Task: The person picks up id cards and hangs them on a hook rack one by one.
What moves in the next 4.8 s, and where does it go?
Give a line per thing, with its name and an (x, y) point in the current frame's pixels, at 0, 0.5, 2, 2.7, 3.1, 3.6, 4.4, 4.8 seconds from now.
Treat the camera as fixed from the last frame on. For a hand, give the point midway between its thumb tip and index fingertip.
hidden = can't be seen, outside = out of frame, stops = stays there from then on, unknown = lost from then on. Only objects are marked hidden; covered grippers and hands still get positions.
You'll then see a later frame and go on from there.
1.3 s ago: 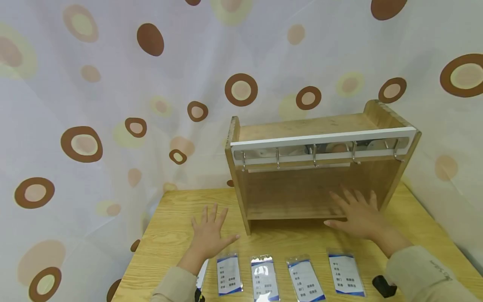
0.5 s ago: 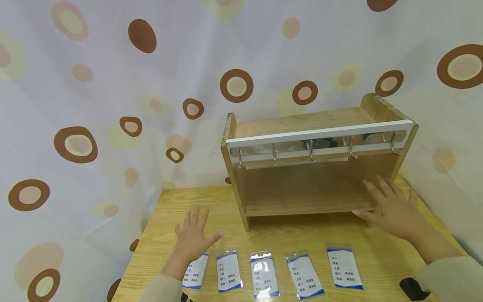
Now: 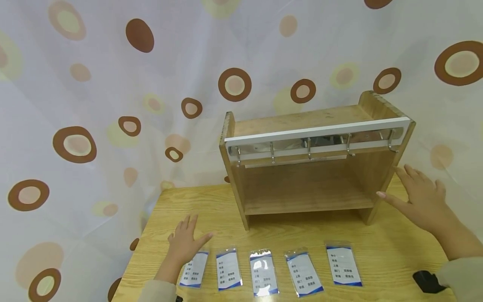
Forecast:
left hand: (211, 220) (202, 229) (199, 255) (200, 261) (201, 262) (201, 263) (195, 257) (195, 248)
right hand: (387, 178) (410, 155) (398, 121) stops

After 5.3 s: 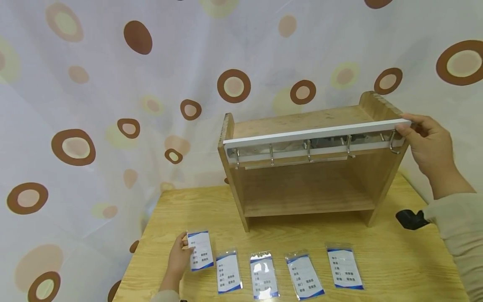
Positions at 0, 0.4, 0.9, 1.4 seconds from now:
white and blue ID card in clear sleeve: (200, 250) (206, 241) (212, 233) (221, 225)
left hand: (197, 236) (200, 226) (205, 219) (213, 210)

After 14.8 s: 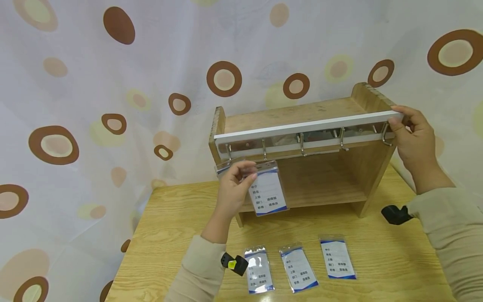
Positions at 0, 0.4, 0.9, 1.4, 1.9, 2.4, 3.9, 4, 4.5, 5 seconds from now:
white and blue ID card in clear sleeve: (267, 190) (269, 184) (271, 182) (272, 186) (271, 185) (268, 179) stops
left hand: (261, 169) (264, 164) (267, 161) (267, 161) (268, 161) (267, 160) (255, 187) (254, 191) (255, 213) (258, 228)

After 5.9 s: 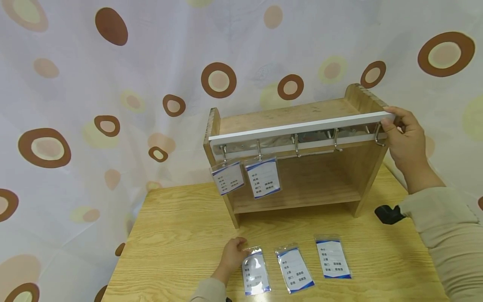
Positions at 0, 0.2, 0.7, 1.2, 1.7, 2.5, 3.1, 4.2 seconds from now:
white and blue ID card in clear sleeve: (255, 271) (255, 271) (255, 271) (256, 271) (257, 272) (258, 258) (273, 246) (291, 212)
left hand: (254, 243) (253, 244) (254, 249) (254, 252) (254, 250) (257, 232) (271, 221) (290, 188)

